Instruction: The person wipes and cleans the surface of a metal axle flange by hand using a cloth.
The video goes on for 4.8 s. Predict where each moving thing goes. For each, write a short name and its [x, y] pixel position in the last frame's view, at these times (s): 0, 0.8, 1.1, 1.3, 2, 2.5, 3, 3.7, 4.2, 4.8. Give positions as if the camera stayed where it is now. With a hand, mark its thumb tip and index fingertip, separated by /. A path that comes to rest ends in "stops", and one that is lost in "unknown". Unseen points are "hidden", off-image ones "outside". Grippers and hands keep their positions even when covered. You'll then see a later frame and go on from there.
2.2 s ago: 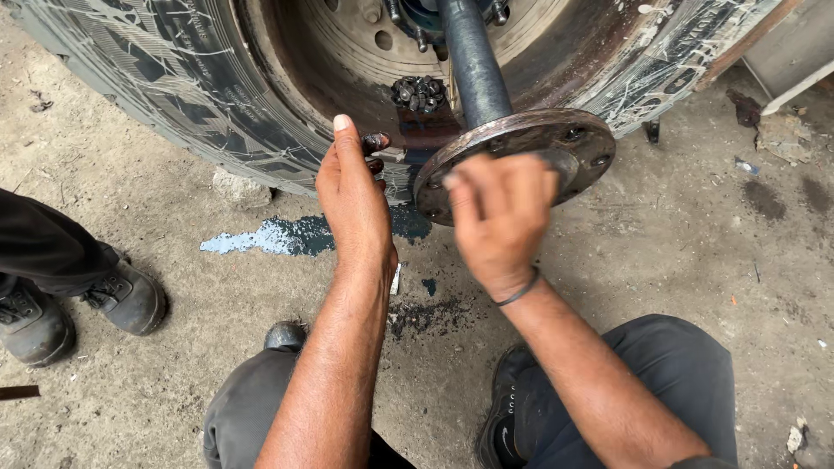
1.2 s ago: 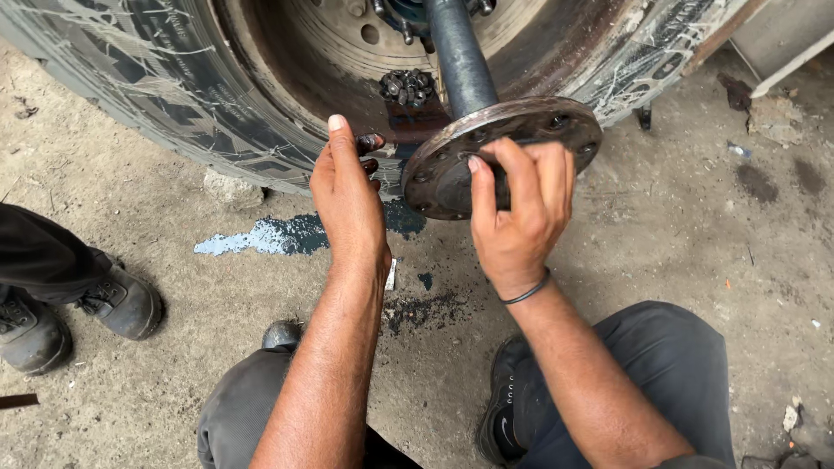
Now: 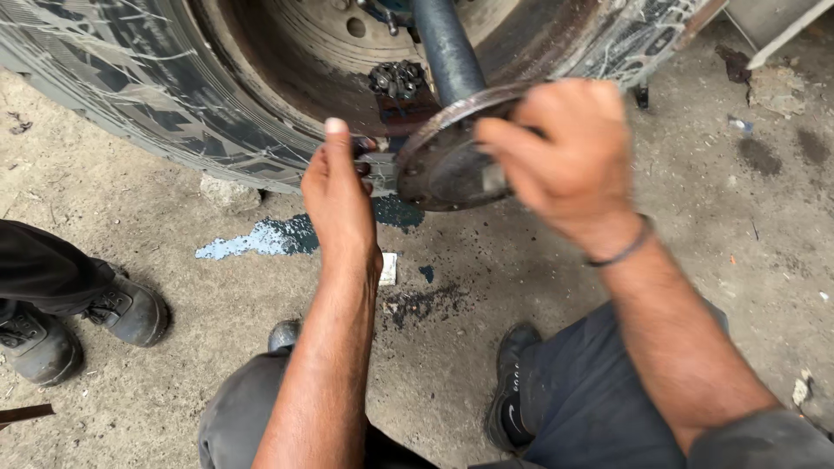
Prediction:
rusty metal axle shaft with round flange: [493, 146] [488, 151] [489, 149] [490, 154] [496, 155] [494, 155] [497, 158] [494, 153] [490, 158] [485, 161]
small grey metal ring: hidden hidden [536, 156] [483, 180] [519, 168] [519, 166] [472, 192] [492, 184] hidden hidden
left hand: [331, 127]/[368, 158] [397, 151]/[397, 166] [407, 152]/[401, 162] [413, 151]/[405, 165] [415, 151]/[405, 166] [411, 154]/[405, 166] stops
right hand: [486, 137]/[492, 140] [460, 157]/[470, 145] [516, 127]/[529, 116] [475, 158]/[485, 153] [512, 148]/[524, 138] [509, 147]/[518, 138] [467, 169]/[476, 157] [477, 163]/[482, 160] [453, 180]/[458, 177] [439, 200]/[442, 192]

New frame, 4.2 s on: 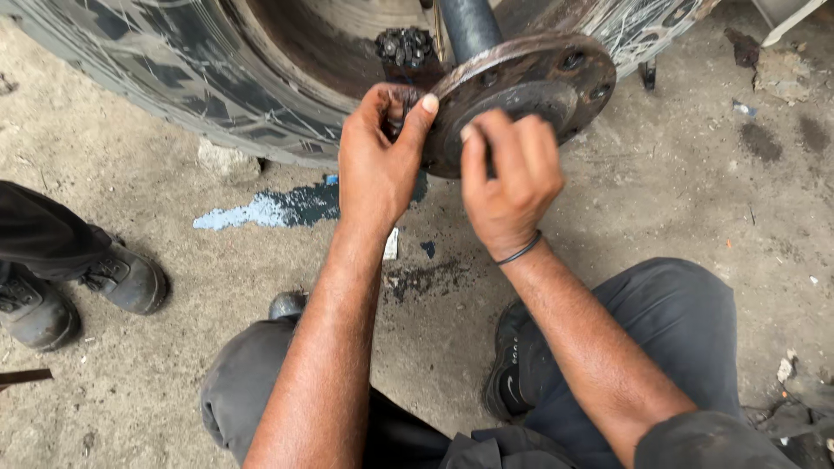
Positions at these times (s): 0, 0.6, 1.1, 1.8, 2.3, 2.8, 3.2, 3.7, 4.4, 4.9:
right hand: [475, 132]/[481, 128] [457, 156]/[461, 146] [474, 151]/[479, 153] [489, 149]/[494, 145] [519, 114]/[524, 115] [490, 132]/[498, 125] [477, 139]/[482, 137] [515, 133]/[506, 144] [509, 141]/[513, 147] [503, 142]/[506, 147]

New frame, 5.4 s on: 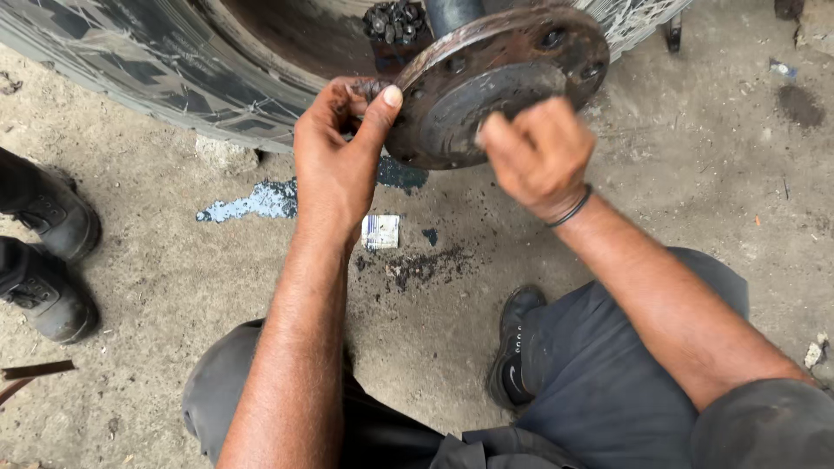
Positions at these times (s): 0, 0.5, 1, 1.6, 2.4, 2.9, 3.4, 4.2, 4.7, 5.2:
small grey metal ring: hidden hidden hidden [532, 110] hidden hidden hidden hidden [529, 95] [566, 94]
left hand: [395, 95]/[388, 106] [397, 95]/[392, 105] [391, 121]/[377, 125] [423, 80]/[409, 66] [405, 95]/[383, 111] [408, 98]/[388, 103] [404, 92]/[385, 89] stops
right hand: [479, 121]/[493, 131] [476, 150]/[471, 143] [491, 135]/[496, 130] [526, 94]/[534, 82] [485, 116]/[488, 111] [457, 135]/[454, 131] [452, 127]/[458, 122] [457, 96]/[463, 91] [511, 66]/[511, 59] [559, 67]/[566, 60]

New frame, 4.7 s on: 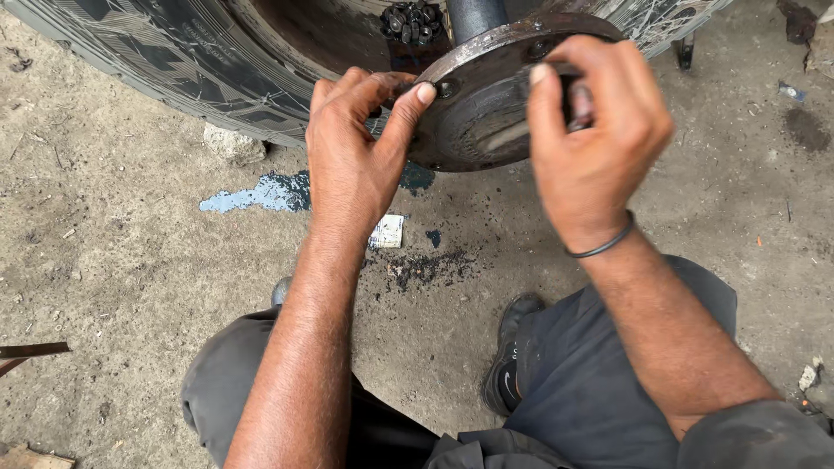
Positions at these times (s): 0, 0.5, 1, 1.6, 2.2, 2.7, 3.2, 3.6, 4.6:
rusty metal axle shaft with round flange: [516, 91] [512, 89] [519, 86] [533, 85] [530, 88] [531, 90] [536, 89] [533, 101] [508, 89]
small grey metal ring: [563, 99] [599, 100] [602, 105] [592, 109] [609, 119] [533, 119] [569, 114] [579, 116] [546, 122]
left hand: [431, 93]/[412, 88] [430, 92]/[409, 91] [441, 85]/[421, 87] [450, 83]/[430, 85] [448, 86]/[428, 83] [451, 87]/[431, 85] [470, 63]/[444, 58] [524, 54]/[490, 34] [407, 93]/[397, 96]
right hand: [546, 68]/[548, 61] [594, 71]/[602, 65] [599, 72]/[605, 69] [596, 77]/[609, 74] [608, 70]/[621, 66] [548, 85]/[562, 78] [573, 87]/[596, 73] [579, 83]/[590, 80] [538, 98]/[552, 88]

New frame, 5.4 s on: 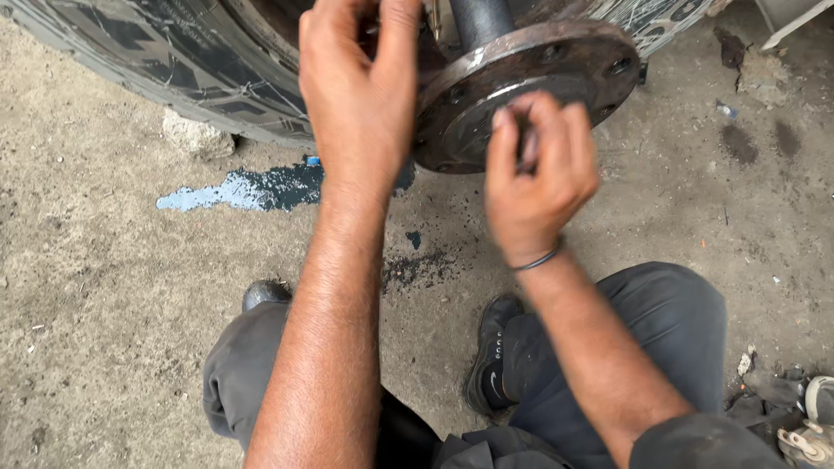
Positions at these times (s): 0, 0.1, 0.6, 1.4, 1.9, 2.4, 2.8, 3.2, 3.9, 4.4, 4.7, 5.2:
rusty metal axle shaft with round flange: [526, 96] [526, 96] [521, 93] [519, 95] [522, 98] [520, 97] [523, 94] [520, 96] [515, 97] [515, 97] [512, 101] [559, 99]
small grey metal ring: [524, 139] [571, 113] [523, 129] [541, 121] [545, 117] [549, 112] [552, 107] [527, 122] hidden hidden hidden [602, 116]
left hand: outside outside/[388, 16] [456, 74]/[440, 78] [457, 73]/[437, 72] [460, 75]/[440, 74] [456, 74]/[437, 76] [458, 75]/[439, 72] [456, 75]/[435, 72] [454, 73]/[436, 69] [452, 78]/[432, 74] [450, 76]/[430, 72] [538, 57]/[507, 49]
right hand: [519, 103]/[527, 96] [538, 86]/[542, 87] [505, 100]/[508, 98] [528, 103]/[534, 106] [465, 143]/[472, 137] [510, 120]/[521, 117] [537, 88]/[544, 89] [501, 95]/[508, 101] [475, 125]/[486, 123] [492, 120]/[492, 129] [463, 150]/[471, 151] [599, 84]/[613, 83]

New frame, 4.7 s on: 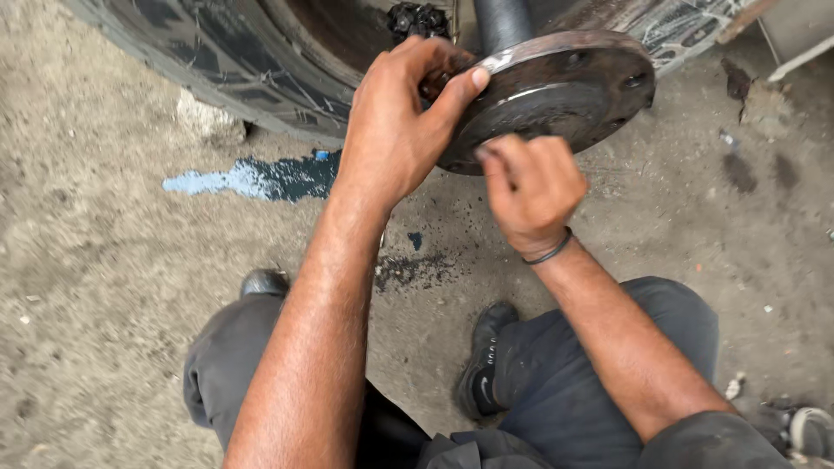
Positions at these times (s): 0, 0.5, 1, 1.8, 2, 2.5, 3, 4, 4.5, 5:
rusty metal axle shaft with round flange: [542, 103] [593, 103] [579, 95] [551, 103] [556, 102] [546, 107] [540, 111] [544, 107] [561, 101] [554, 103]
small grey metal ring: hidden [630, 124] [621, 137] [598, 128] [595, 123] [578, 125] [563, 127] [591, 137] [551, 147] [577, 125]
left hand: [483, 75]/[463, 70] [573, 61]/[541, 51] [531, 31]/[486, 59] [482, 82]/[467, 67] [488, 82]/[472, 63] [480, 85]/[464, 68] [475, 87]/[461, 73] [481, 88]/[465, 71] [492, 83]/[476, 67] [504, 74]/[487, 53]
right hand: [488, 149]/[496, 151] [629, 92]/[643, 92] [628, 107]/[635, 104] [606, 98]/[612, 95] [603, 91]/[607, 89] [580, 91]/[590, 86] [566, 94]/[579, 83] [607, 107]/[610, 105] [546, 119]/[549, 117] [578, 91]/[588, 87]

